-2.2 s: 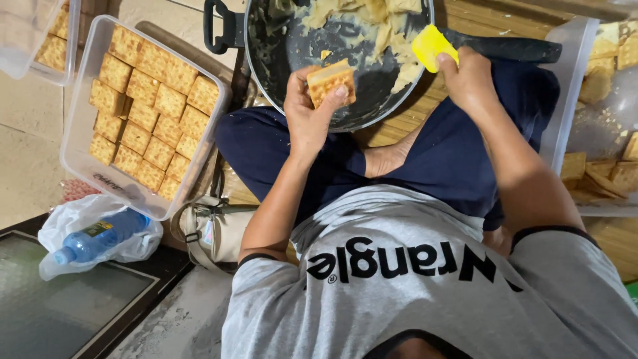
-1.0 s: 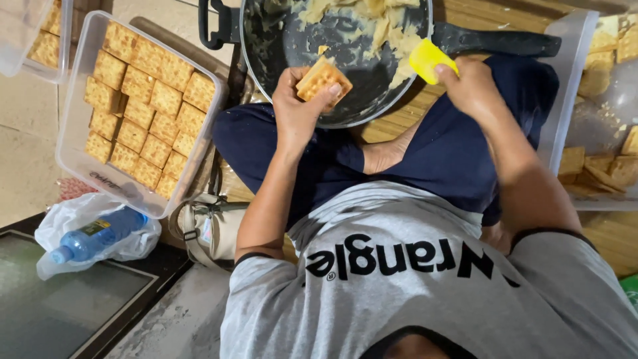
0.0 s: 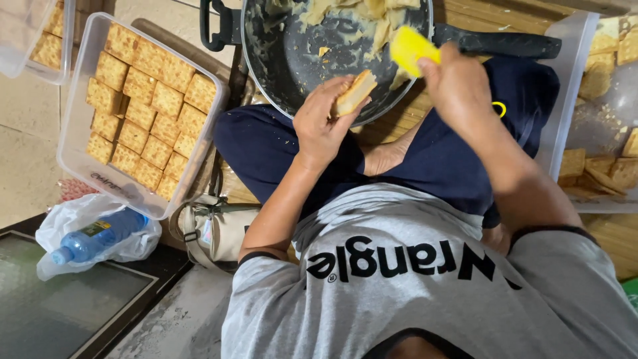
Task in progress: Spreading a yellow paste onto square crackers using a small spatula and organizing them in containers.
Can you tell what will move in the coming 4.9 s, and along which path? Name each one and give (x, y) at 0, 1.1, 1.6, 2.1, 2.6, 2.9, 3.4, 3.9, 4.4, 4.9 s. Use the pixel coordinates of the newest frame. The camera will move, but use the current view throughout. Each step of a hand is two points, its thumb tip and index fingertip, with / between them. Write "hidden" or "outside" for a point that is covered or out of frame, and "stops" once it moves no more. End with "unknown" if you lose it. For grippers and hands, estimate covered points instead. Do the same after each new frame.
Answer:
yellow spatula: (427, 58) (416, 59) (465, 67) (386, 90) (437, 53) (452, 59) (379, 92) (440, 53) (379, 86) (425, 59)
filled cracker sandwich: (354, 94) (353, 99) (333, 96) (340, 98) (353, 99) (329, 90) (329, 98) (328, 88) (332, 94) (321, 96)
left hand: (364, 102)/(346, 84) (362, 107)/(345, 93) (344, 106)/(325, 73) (357, 102)/(345, 85) (363, 110)/(345, 91) (335, 102)/(314, 73) (347, 100)/(331, 86) (335, 101)/(315, 80) (342, 101)/(330, 78) (315, 105)/(316, 82)
right hand: (427, 64)/(445, 65) (418, 65)/(435, 64) (463, 70)/(481, 71) (381, 94)/(402, 96) (435, 60)/(451, 65) (455, 62)/(471, 71) (375, 98)/(399, 92) (444, 56)/(461, 62) (380, 90)/(401, 87) (427, 65)/(442, 70)

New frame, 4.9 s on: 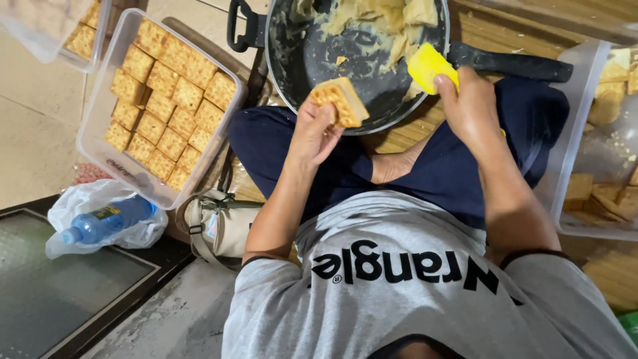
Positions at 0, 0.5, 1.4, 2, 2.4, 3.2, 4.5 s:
yellow spatula: (441, 75) (425, 82) (410, 84) (394, 84) (435, 68) (354, 100) (365, 103)
filled cracker sandwich: (339, 102) (317, 91) (332, 106) (338, 109) (326, 106) (59, 139) hidden
left hand: (333, 110)/(335, 88) (304, 90)/(320, 87) (349, 109)/(336, 94) (350, 114)/(336, 97) (344, 112)/(324, 97) (112, 121)/(121, 123) (128, 101)/(96, 118)
right hand: (442, 80)/(456, 86) (425, 84)/(439, 100) (410, 92)/(428, 95) (393, 90)/(414, 83) (437, 72)/(451, 81) (359, 106)/(369, 115) (377, 111)/(382, 111)

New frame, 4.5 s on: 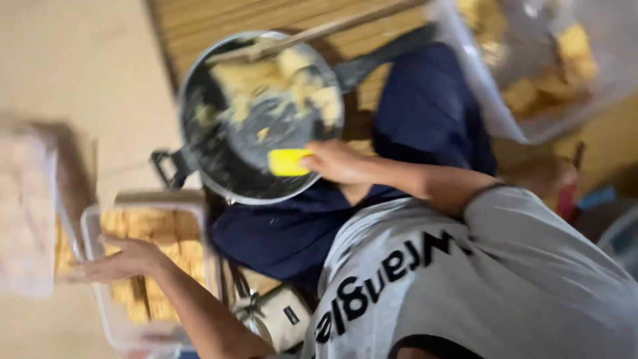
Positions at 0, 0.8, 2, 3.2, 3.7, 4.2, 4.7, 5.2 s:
yellow spatula: (297, 162) (330, 142) (337, 98) (270, 185) (306, 135) (264, 91) (258, 92) (239, 121)
square cracker: hidden hidden (294, 149) (289, 150) (269, 151) (217, 172) (217, 165) (216, 165)
left hand: (102, 241)/(79, 268) (519, 93)/(520, 87) (298, 151)/(289, 154) (270, 158)/(283, 146) (248, 166)/(262, 149) (206, 189)/(211, 174) (208, 181)/(213, 169) (206, 182)/(211, 168)
right hand: (309, 164)/(315, 161) (350, 127)/(349, 128) (364, 81)/(372, 78) (313, 145)/(310, 139) (344, 104)/(341, 103) (301, 78)/(299, 77) (288, 83)/(293, 84) (269, 105)/(275, 111)

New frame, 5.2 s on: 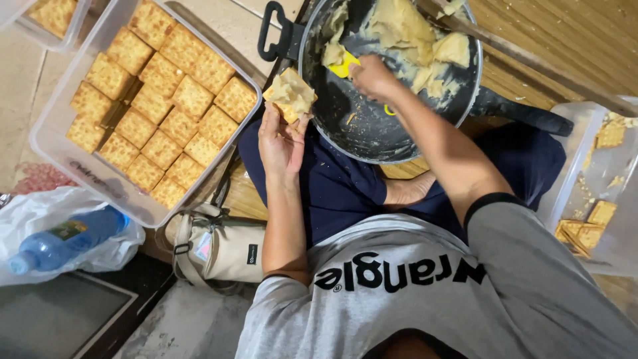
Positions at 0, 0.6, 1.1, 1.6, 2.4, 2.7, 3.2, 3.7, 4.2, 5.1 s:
yellow spatula: (347, 66) (391, 100) (437, 122) (415, 116) (410, 109) stops
square cracker: (290, 96) (346, 102) (358, 115) (360, 102) (416, 103) (439, 118) (436, 128) (445, 137) (427, 127) (433, 142)
square cracker: hidden hidden hidden hidden hidden hidden (590, 189) (505, 146) (444, 145) (433, 154)
left hand: (269, 108)/(280, 95) (318, 105)/(336, 95) (336, 119)/(350, 108) (334, 109)/(351, 95) (398, 108)/(411, 97) (420, 117)/(434, 112) (419, 127)/(433, 121) (420, 132)/(432, 132) (399, 128)/(415, 124) (441, 169)/(425, 136)
right hand: (353, 66)/(355, 76) (397, 109)/(390, 93) (441, 125)/(443, 118) (415, 138)/(412, 130) unknown

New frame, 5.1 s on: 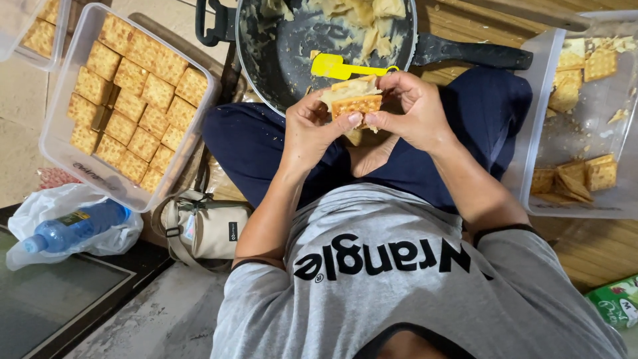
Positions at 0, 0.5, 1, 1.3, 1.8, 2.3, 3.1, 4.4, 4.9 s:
yellow spatula: (345, 68) (345, 68) (345, 68) (345, 68) (345, 68) (343, 72) (351, 89) (367, 81) (370, 80)
square cracker: (352, 95) (350, 96) (348, 98) (348, 100) (310, 89) (301, 94) (305, 96) (320, 99) (315, 92)
square cracker: (356, 108) (354, 107) (353, 107) (352, 110) (316, 98) (306, 100) (312, 100) (326, 104) (321, 100)
left hand: (360, 120)/(344, 91) (359, 112)/(345, 94) (358, 111)/(343, 99) (357, 114)/(342, 98) (318, 98)/(316, 89) (311, 102)/(305, 95) (322, 104)/(307, 83) (331, 108)/(317, 94) (337, 109)/(291, 63)
right hand: (362, 123)/(373, 89) (364, 120)/(371, 94) (352, 125)/(361, 97) (356, 124)/(364, 100) (384, 78)/(385, 48) (365, 75)/(359, 70) (360, 99)/(371, 92) (376, 92)/(388, 86) (375, 92)/(383, 88)

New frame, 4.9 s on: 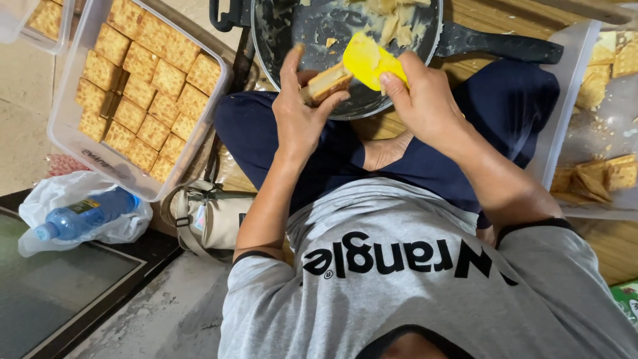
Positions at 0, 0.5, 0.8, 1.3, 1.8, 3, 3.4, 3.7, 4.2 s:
yellow spatula: (384, 68) (380, 75) (382, 71) (386, 70) (431, 64) (417, 56) (449, 71) (426, 57) (399, 73)
square cracker: (325, 81) (330, 86) (331, 87) (337, 87) (340, 83) (345, 90) (337, 82) (337, 75) (344, 95)
square cracker: (331, 89) (337, 92) (338, 93) (343, 92) (340, 94) (352, 97) (343, 87) (338, 82) (347, 103)
left hand: (347, 99)/(300, 49) (341, 94)/(326, 73) (344, 95)/(329, 73) (348, 96)/(335, 73) (349, 100)/(331, 73) (361, 101)/(343, 82) (352, 91)/(336, 74) (352, 87)/(332, 70) (357, 108)/(346, 84)
right hand: (388, 81)/(397, 77) (384, 87)/(396, 83) (388, 86)/(400, 80) (393, 83)/(406, 79) (437, 71)/(447, 71) (423, 66)/(436, 64) (456, 74)/(468, 74) (431, 68)/(447, 67) (385, 74)/(415, 71)

